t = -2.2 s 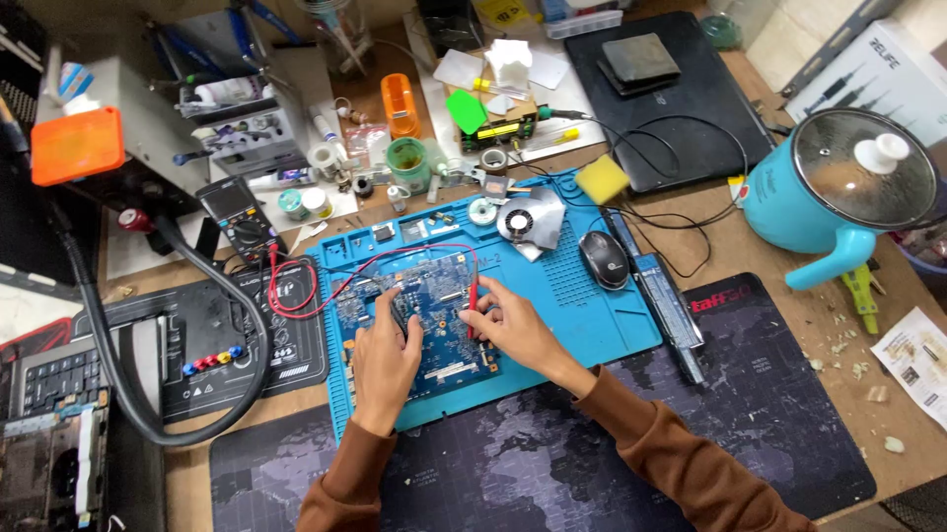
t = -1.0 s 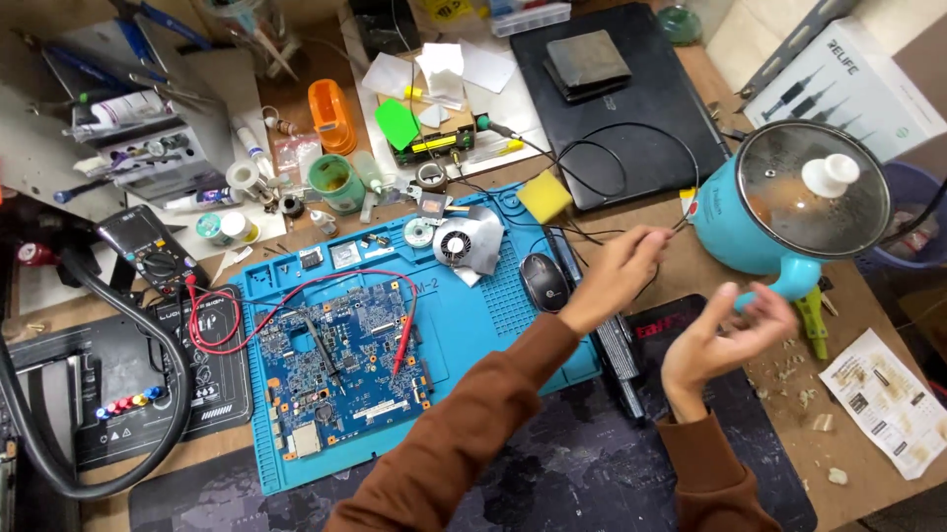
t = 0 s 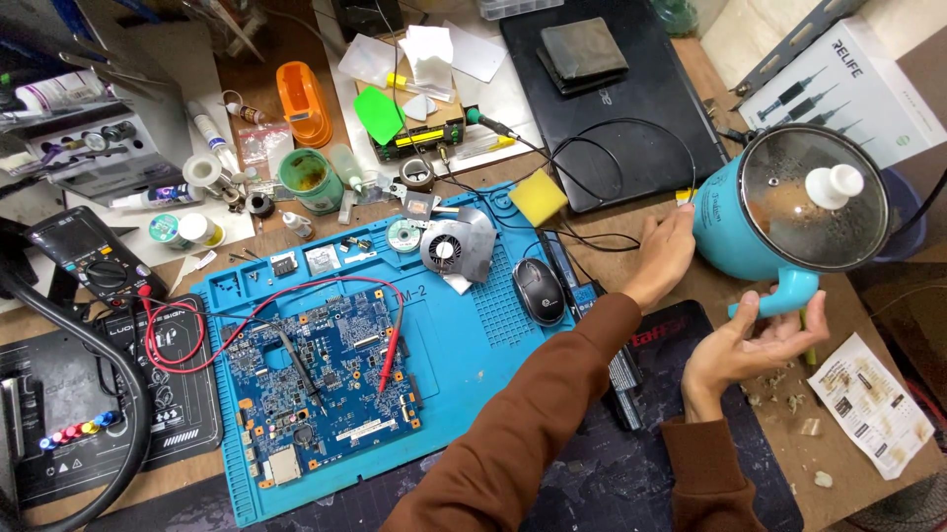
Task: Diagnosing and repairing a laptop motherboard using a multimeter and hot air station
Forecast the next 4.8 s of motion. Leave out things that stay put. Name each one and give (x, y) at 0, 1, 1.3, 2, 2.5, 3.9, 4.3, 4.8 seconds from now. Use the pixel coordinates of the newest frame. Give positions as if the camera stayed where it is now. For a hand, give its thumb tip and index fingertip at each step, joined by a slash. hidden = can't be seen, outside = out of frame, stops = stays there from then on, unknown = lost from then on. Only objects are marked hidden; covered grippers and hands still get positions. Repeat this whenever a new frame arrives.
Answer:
red multimeter probe: (389, 359) (389, 359) (389, 359) (389, 359) (389, 359) (367, 326) (358, 326) (334, 318)
black multimeter probe: (300, 369) (300, 369) (300, 369) (300, 369) (300, 369) (230, 354) (195, 350) (238, 355)
left hand: (684, 206)/(687, 203) (685, 219)/(695, 203) (686, 223)/(695, 206) (572, 261)/(594, 256) (400, 308)/(401, 328) (218, 364)/(220, 348) (191, 367)/(173, 346) (247, 369)/(233, 365)
right hand: (761, 293)/(814, 299) (765, 295)/(821, 297) (769, 295)/(826, 301) (652, 297)/(649, 293) (431, 326)/(421, 319) (338, 333)/(329, 305) (332, 323)/(331, 303) (304, 342)/(304, 325)

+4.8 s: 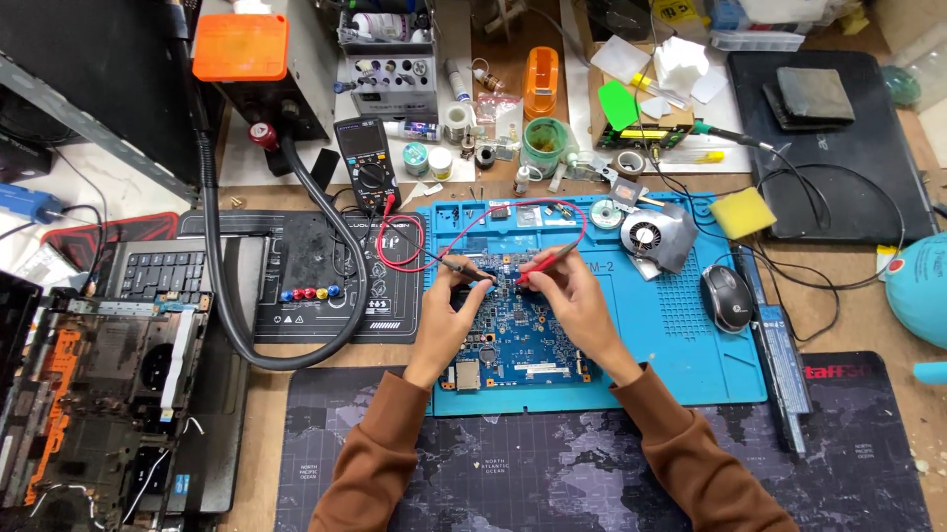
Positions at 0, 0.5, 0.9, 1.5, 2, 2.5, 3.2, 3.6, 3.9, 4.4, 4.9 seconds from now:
red multimeter probe: (542, 266) (541, 270) (540, 271) (540, 269) (538, 269) (538, 269) (543, 265) (543, 265) (543, 266) (539, 263) (438, 273)
black multimeter probe: (468, 270) (468, 271) (469, 271) (468, 273) (467, 275) (466, 274) (467, 266) (469, 267) (469, 265) (463, 263) (438, 312)
left hand: (485, 281)/(475, 274) (485, 283)/(478, 275) (486, 282)/(477, 278) (487, 284)/(479, 281) (487, 285)/(479, 281) (485, 284)/(477, 279) (488, 275)/(481, 272) (490, 274)/(483, 272) (490, 272)/(482, 271) (483, 277)/(477, 269) (455, 328)/(457, 325)
right hand: (532, 274)/(534, 261) (531, 280)/(533, 268) (530, 279)/(534, 269) (529, 281)/(532, 270) (529, 280)/(530, 269) (529, 279)/(530, 267) (536, 272)/(538, 261) (536, 271)/(539, 262) (534, 272)/(538, 265) (528, 271)/(529, 260) (423, 301)/(437, 298)

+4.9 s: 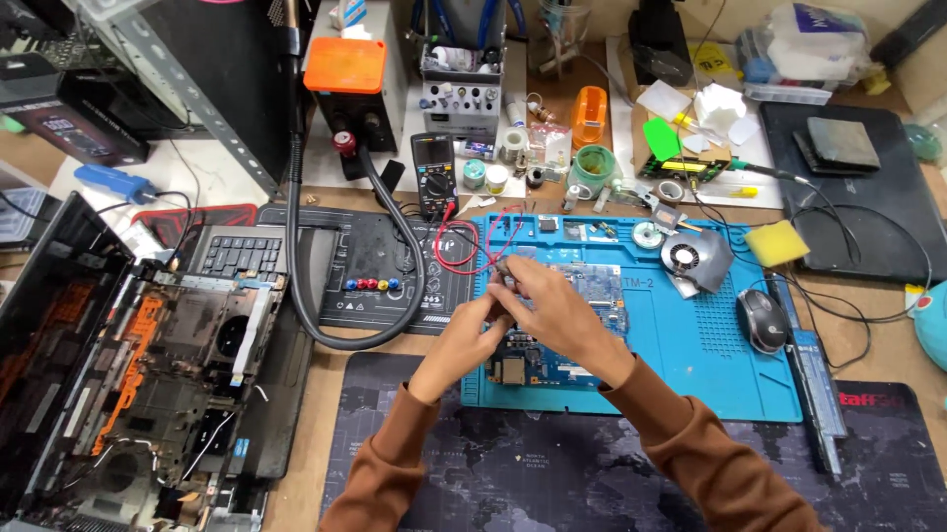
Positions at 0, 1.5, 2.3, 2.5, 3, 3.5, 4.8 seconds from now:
red multimeter probe: (499, 269) (512, 198) (452, 158) (450, 138) (468, 194) (462, 212) (471, 206)
black multimeter probe: (493, 307) (427, 214) (401, 187) (409, 182) hidden hidden hidden
left hand: (510, 320)/(512, 318) (428, 215)/(440, 207) (383, 159)/(379, 161) (396, 160)/(392, 145) (427, 190)/(419, 152) (462, 233)/(460, 202) (496, 247)/(488, 251)
right hand: (492, 288)/(503, 287) (525, 217)/(498, 173) (485, 175)/(453, 159) (490, 169)/(457, 142) (464, 210)/(462, 173) (469, 214)/(457, 189) (574, 301)/(567, 275)

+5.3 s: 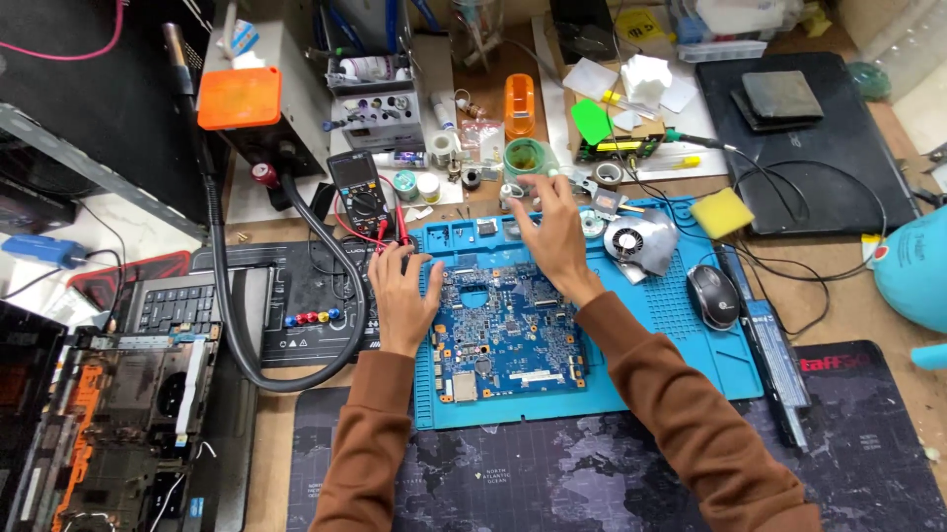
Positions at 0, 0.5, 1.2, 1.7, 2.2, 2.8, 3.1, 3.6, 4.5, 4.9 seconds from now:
small flux bottle with white needle cap: (509, 195) (514, 200) (518, 266) (511, 270) (494, 262) (513, 264) (548, 253) (545, 262) (544, 268) (548, 269)
left hand: (440, 264)/(428, 262) (438, 263)/(428, 261) (518, 277)/(520, 255) (512, 281)/(513, 261) (500, 273)/(495, 251) (497, 271)/(499, 265) (437, 260)/(443, 256) (447, 269)/(440, 257) stops
right hand: (513, 202)/(520, 180) (502, 195)/(509, 195) (528, 257)/(531, 257) (526, 272)/(532, 266) (503, 281)/(504, 252) (512, 274)/(514, 253) (543, 262)/(542, 246) (535, 270)/(538, 251) (533, 271)/(534, 258) (534, 270)/(540, 261)

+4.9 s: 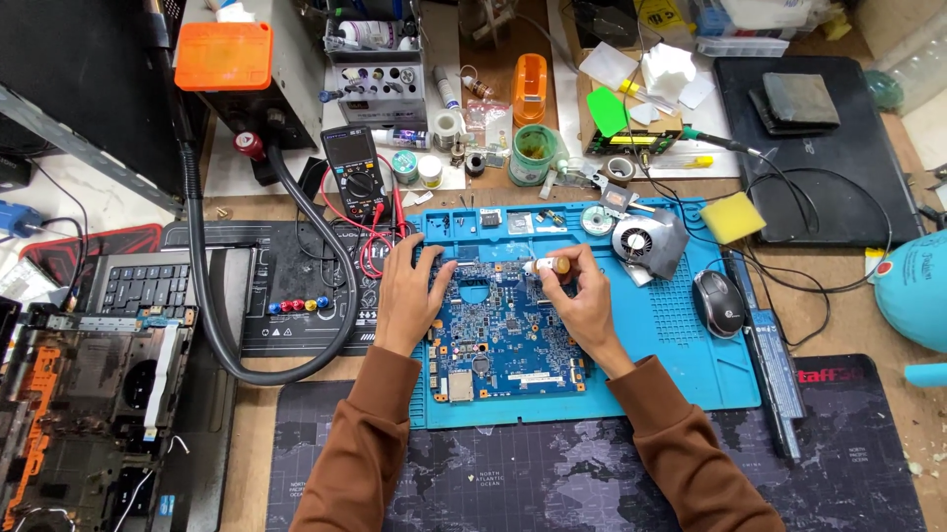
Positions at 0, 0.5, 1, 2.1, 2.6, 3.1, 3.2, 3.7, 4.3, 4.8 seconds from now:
left hand: (452, 264)/(440, 253) (453, 264)/(441, 252) (453, 264)/(441, 253) (499, 273)/(494, 251) (505, 277)/(509, 256) (440, 256)/(441, 245) (442, 257)/(442, 246) (453, 261)/(442, 247) stops
right hand: (541, 268)/(547, 258) (539, 273)/(546, 263) (540, 273)/(547, 263) (538, 272)/(542, 247) (556, 286)/(553, 267) (539, 267)/(538, 252) stops

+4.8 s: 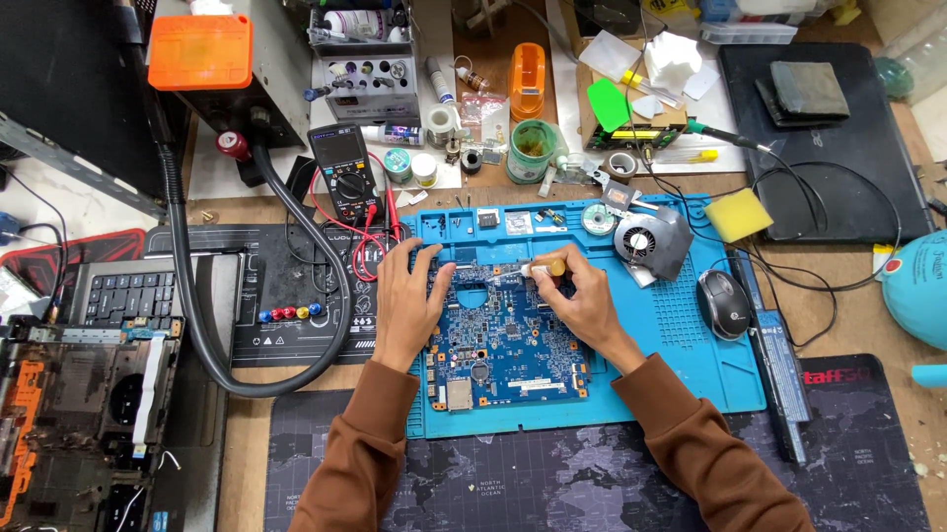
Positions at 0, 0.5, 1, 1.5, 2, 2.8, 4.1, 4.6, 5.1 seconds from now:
small flux bottle with white needle cap: (546, 267) (549, 267) (546, 265) (549, 263) (543, 232) (514, 191) stops
left hand: (450, 267)/(439, 251) (450, 266)/(439, 250) (450, 267)/(439, 251) (448, 267)/(438, 251) (447, 266)/(438, 251) (445, 266)/(435, 249) (537, 286)/(533, 271) (576, 292)/(569, 275) (559, 287)/(556, 271)
right hand: (537, 271)/(540, 263) (538, 272)/(542, 265) (536, 269)/(537, 258) (539, 268)/(540, 260) (536, 243)/(537, 222) (599, 178)/(605, 175) (734, 139)/(731, 135) (725, 135)/(727, 135) (723, 133)/(726, 135)

